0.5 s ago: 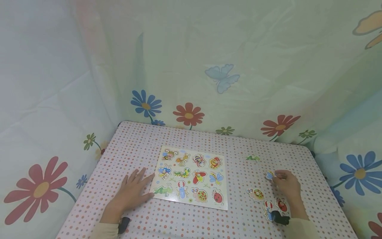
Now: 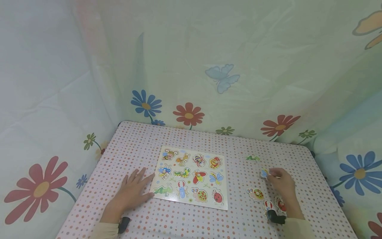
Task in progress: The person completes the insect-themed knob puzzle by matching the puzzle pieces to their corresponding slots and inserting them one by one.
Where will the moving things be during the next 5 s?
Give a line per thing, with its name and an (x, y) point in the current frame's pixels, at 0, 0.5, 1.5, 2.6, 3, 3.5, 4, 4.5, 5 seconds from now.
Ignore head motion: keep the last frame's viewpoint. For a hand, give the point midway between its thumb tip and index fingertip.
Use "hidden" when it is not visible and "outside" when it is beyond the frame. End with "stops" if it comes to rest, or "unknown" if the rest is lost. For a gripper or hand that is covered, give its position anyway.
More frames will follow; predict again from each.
blue dragonfly puzzle piece: (267, 175) (260, 174) (246, 174) (229, 176) (222, 177) (218, 177) stops

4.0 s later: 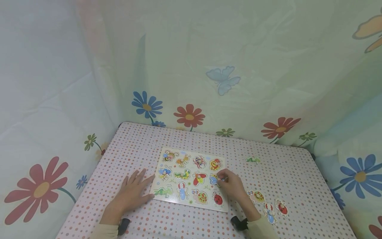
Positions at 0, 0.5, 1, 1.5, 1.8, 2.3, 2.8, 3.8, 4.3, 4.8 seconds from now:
right hand: (226, 178) (225, 178) (224, 178) (225, 178) (228, 176) (239, 169) (253, 159) (264, 154) (264, 156) (263, 157)

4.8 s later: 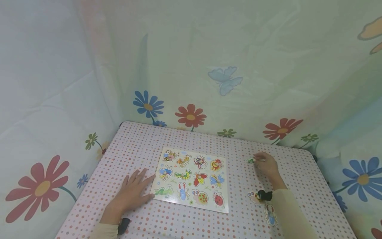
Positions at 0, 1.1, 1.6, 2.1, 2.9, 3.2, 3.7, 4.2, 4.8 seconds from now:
green grasshopper puzzle piece: (254, 161) (251, 161) (245, 161) (231, 167) (206, 175) (199, 178) (188, 182) (177, 184) (162, 188)
right hand: (264, 158) (262, 159) (255, 159) (241, 164) (217, 172) (209, 175) (199, 179) (187, 180) (172, 185)

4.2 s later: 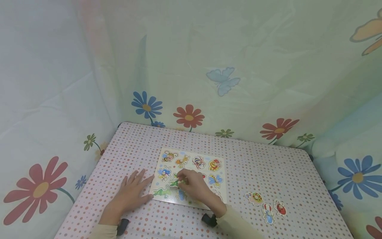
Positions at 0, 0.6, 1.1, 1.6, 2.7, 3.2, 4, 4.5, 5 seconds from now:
green grasshopper puzzle piece: (175, 184) (161, 189) (160, 192) stops
right hand: (186, 180) (171, 186) (168, 189) (168, 190) (186, 182) (208, 177) (236, 178) (252, 181) (270, 192)

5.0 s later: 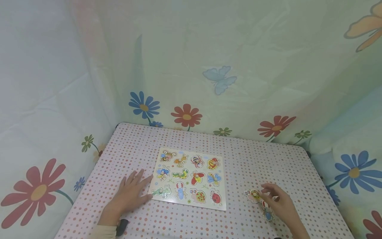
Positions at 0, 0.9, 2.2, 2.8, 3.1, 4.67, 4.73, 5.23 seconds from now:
blue and red stag beetle puzzle piece: (267, 212) (266, 210) (262, 206) (236, 196) (223, 192) (179, 191) stops
right hand: (268, 189) (274, 206) (273, 203) (246, 193) (233, 189) (187, 189) stops

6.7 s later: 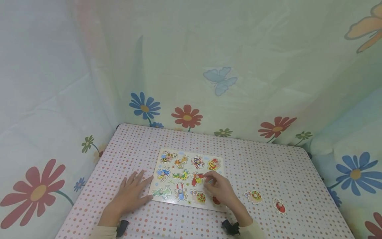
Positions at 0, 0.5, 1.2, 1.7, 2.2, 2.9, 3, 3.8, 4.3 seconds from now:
yellow snail puzzle piece: (254, 197) (254, 197) (254, 197) (253, 195) (252, 195) (247, 196) (244, 195) (213, 194) (200, 195)
right hand: (213, 181) (237, 182) (261, 189) (263, 192) (262, 192) (257, 192) (254, 192) (223, 191) (211, 192)

